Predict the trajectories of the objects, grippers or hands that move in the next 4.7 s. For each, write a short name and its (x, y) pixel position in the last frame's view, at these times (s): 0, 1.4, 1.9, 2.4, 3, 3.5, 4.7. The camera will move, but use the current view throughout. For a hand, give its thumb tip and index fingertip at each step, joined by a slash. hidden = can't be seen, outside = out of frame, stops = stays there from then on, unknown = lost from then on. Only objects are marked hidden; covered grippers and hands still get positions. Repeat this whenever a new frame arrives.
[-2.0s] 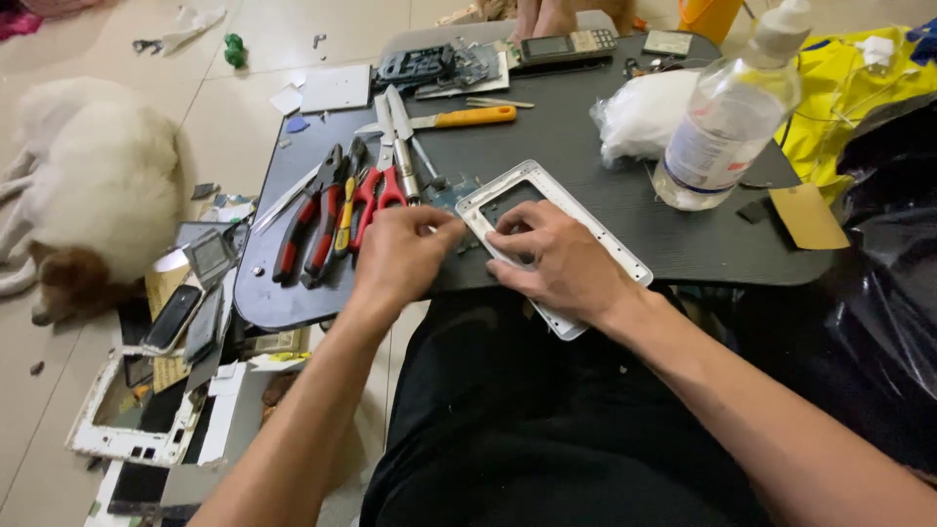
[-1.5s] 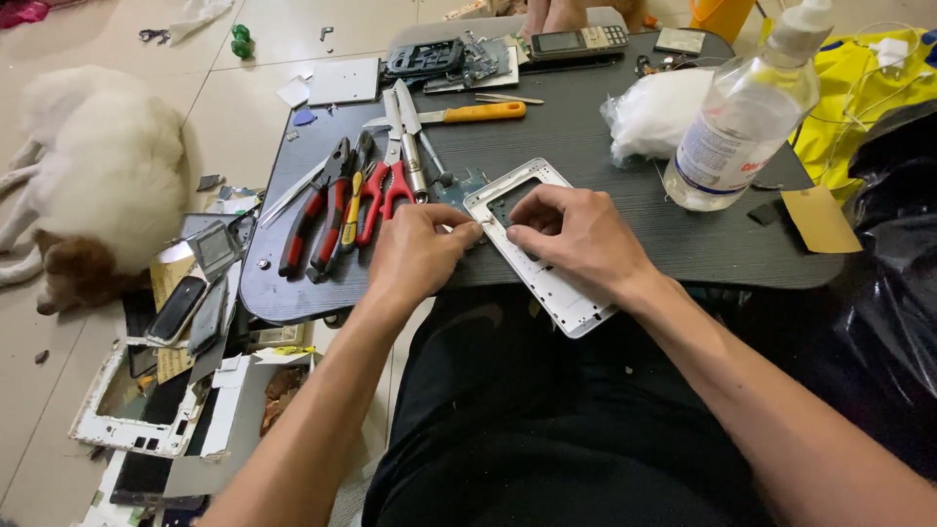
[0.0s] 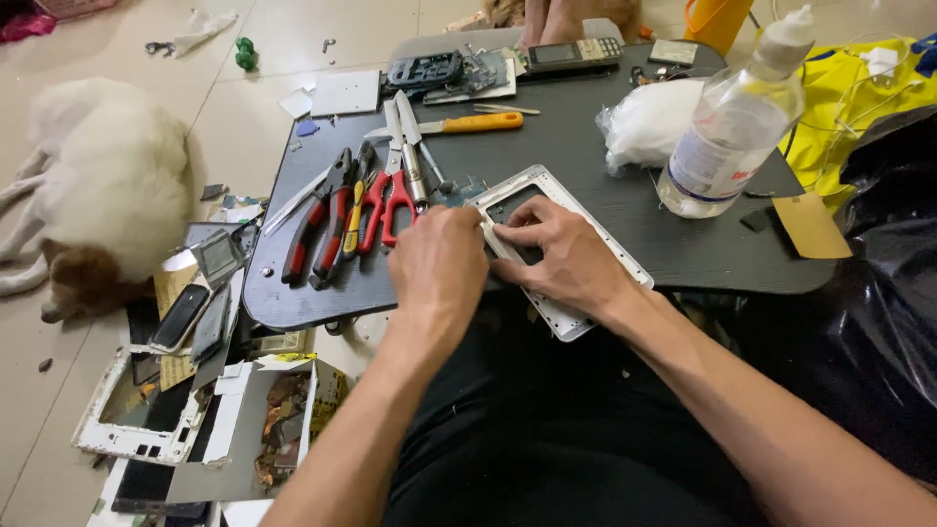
white tablet frame: (559, 252) (529, 284) stops
right hand: (490, 265)/(491, 238) (520, 211)/(524, 199) (525, 208)/(517, 198) (522, 208)/(521, 195) (497, 222)/(491, 218) (502, 220)/(491, 216) (504, 226)/(508, 201)

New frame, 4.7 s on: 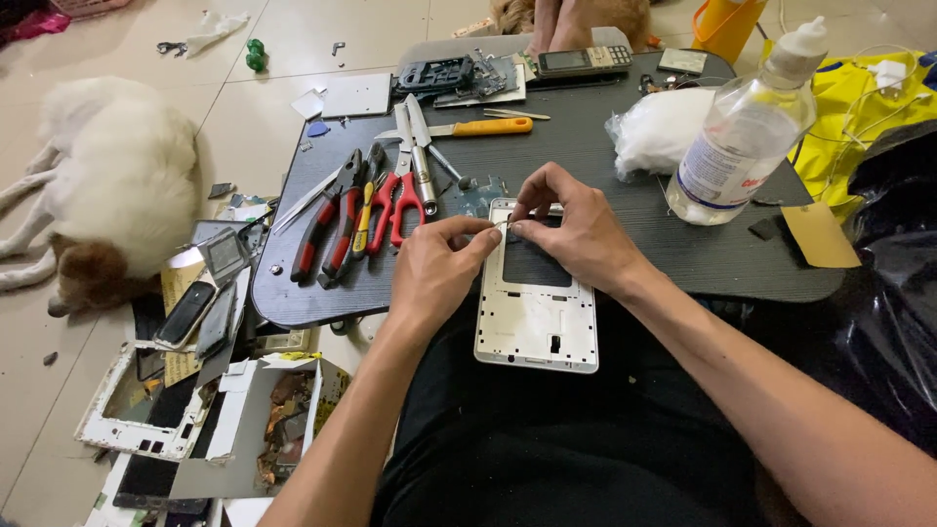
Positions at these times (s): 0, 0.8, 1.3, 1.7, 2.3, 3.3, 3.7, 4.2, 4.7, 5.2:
right hand: (512, 229)/(517, 204) (513, 224)/(509, 217) (512, 224)/(508, 213) (513, 225)/(509, 216) (510, 224)/(508, 217) (506, 220)/(506, 215) (505, 222)/(506, 216) (506, 220)/(511, 211) (522, 214)/(528, 201) (523, 212)/(531, 202)

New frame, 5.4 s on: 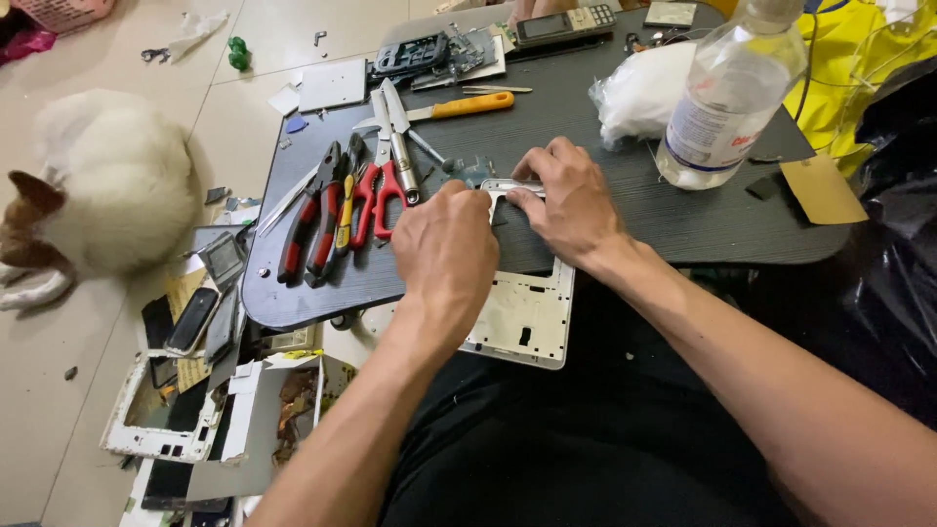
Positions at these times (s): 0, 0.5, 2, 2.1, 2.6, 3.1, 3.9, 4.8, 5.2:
right hand: (511, 187)/(518, 180) (515, 189)/(524, 180) (500, 211)/(496, 211) (501, 209)/(494, 212) (512, 191)/(501, 188) (508, 189)/(512, 182) (505, 195)/(509, 190) (504, 193)/(509, 191) (482, 214)/(509, 188)

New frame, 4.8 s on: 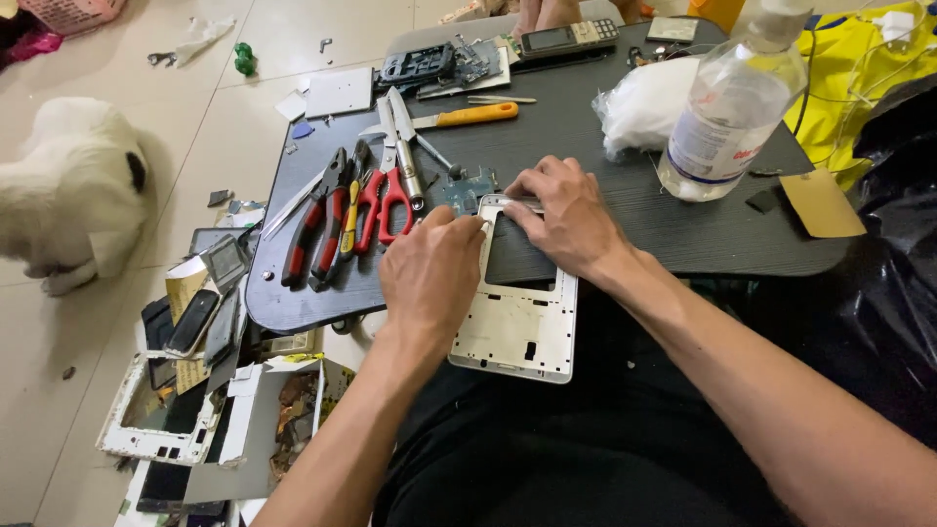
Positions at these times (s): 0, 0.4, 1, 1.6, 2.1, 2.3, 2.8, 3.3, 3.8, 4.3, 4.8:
left hand: (476, 238)/(482, 233) (481, 234)/(479, 230) (471, 235)/(477, 223) (472, 238)/(475, 224) (467, 238)/(480, 242) (460, 236)/(476, 239) (460, 232)/(472, 238) (473, 247)/(483, 238) (474, 236)/(479, 225) (463, 253)/(485, 247) (468, 251)/(476, 247)
right hand: (508, 204)/(512, 201) (485, 223)/(513, 199) (506, 211)/(512, 197) (506, 208)/(513, 196) stops

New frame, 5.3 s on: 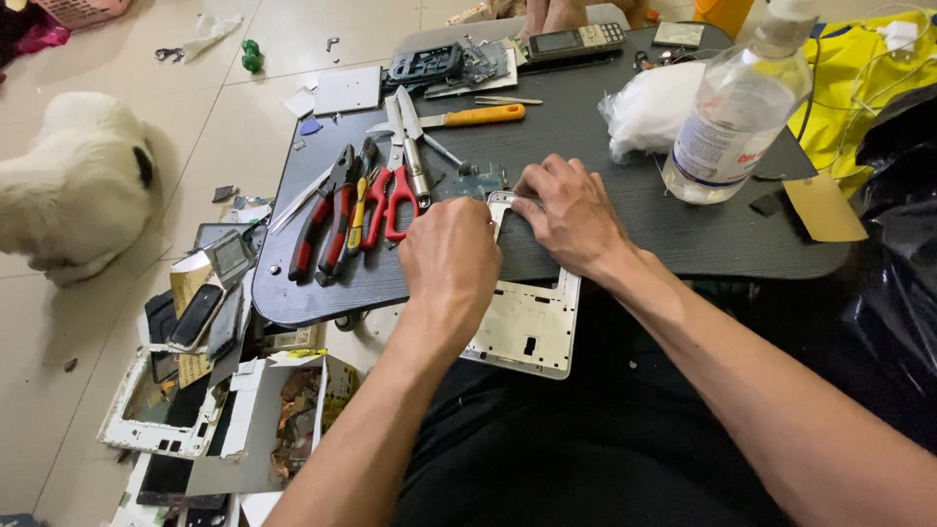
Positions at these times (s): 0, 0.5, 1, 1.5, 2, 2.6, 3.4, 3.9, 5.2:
white tablet frame: (524, 284) (525, 286) (524, 283) (524, 282) (526, 283) (526, 281) (530, 259) (528, 238) (522, 238)
thin metal tweezers: hidden hidden (463, 235) hidden hidden hidden hidden (438, 257) hidden
left hand: (481, 239)/(485, 242) (471, 242)/(482, 243) (476, 231)/(482, 227) (480, 239)/(489, 233) (469, 267)/(480, 263) (466, 298)/(470, 293) (473, 292)/(481, 287) (472, 254)/(473, 244) (439, 186)/(434, 186)
right hand: (512, 199)/(522, 200) (512, 199)/(521, 201) (514, 201)/(523, 197) (512, 199)/(522, 196) (512, 200)/(522, 198) (511, 201)/(520, 197) (523, 179)/(534, 176) (550, 164)/(561, 156) (537, 185)/(538, 181)

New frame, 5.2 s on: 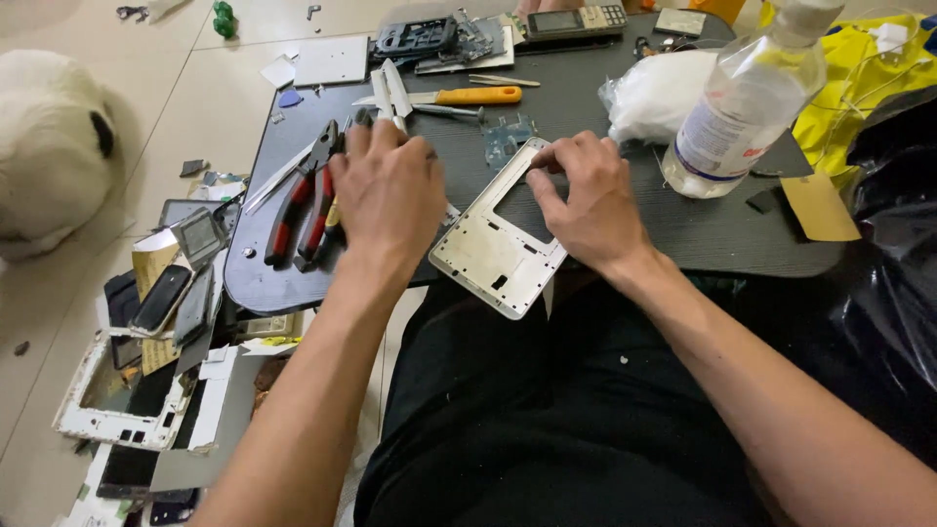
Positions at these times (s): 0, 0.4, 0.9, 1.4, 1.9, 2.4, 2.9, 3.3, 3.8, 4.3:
white tablet frame: (517, 228) (513, 229) (515, 226) (514, 228) (531, 216) stops
small piece of sandpaper: hidden hidden (444, 182) (454, 176) (475, 224) hidden hidden hidden (485, 232) (484, 223)
left hand: (431, 169)/(425, 169) (420, 168)/(426, 161) (423, 144)/(434, 134) (446, 183)/(452, 172) (483, 235)/(473, 212) (519, 271)/(507, 251) (500, 247)/(478, 230) (526, 270)/(508, 239) (523, 252)/(503, 224) (525, 244)/(503, 222)
right hand: (535, 172)/(536, 168) (528, 182)/(531, 176) (534, 176)/(534, 170) (532, 177)/(532, 172) (519, 193)/(515, 157) (508, 194)/(518, 153) (510, 186)/(509, 157) (509, 188)/(508, 156) (510, 188)/(510, 157) (525, 184)/(511, 156)

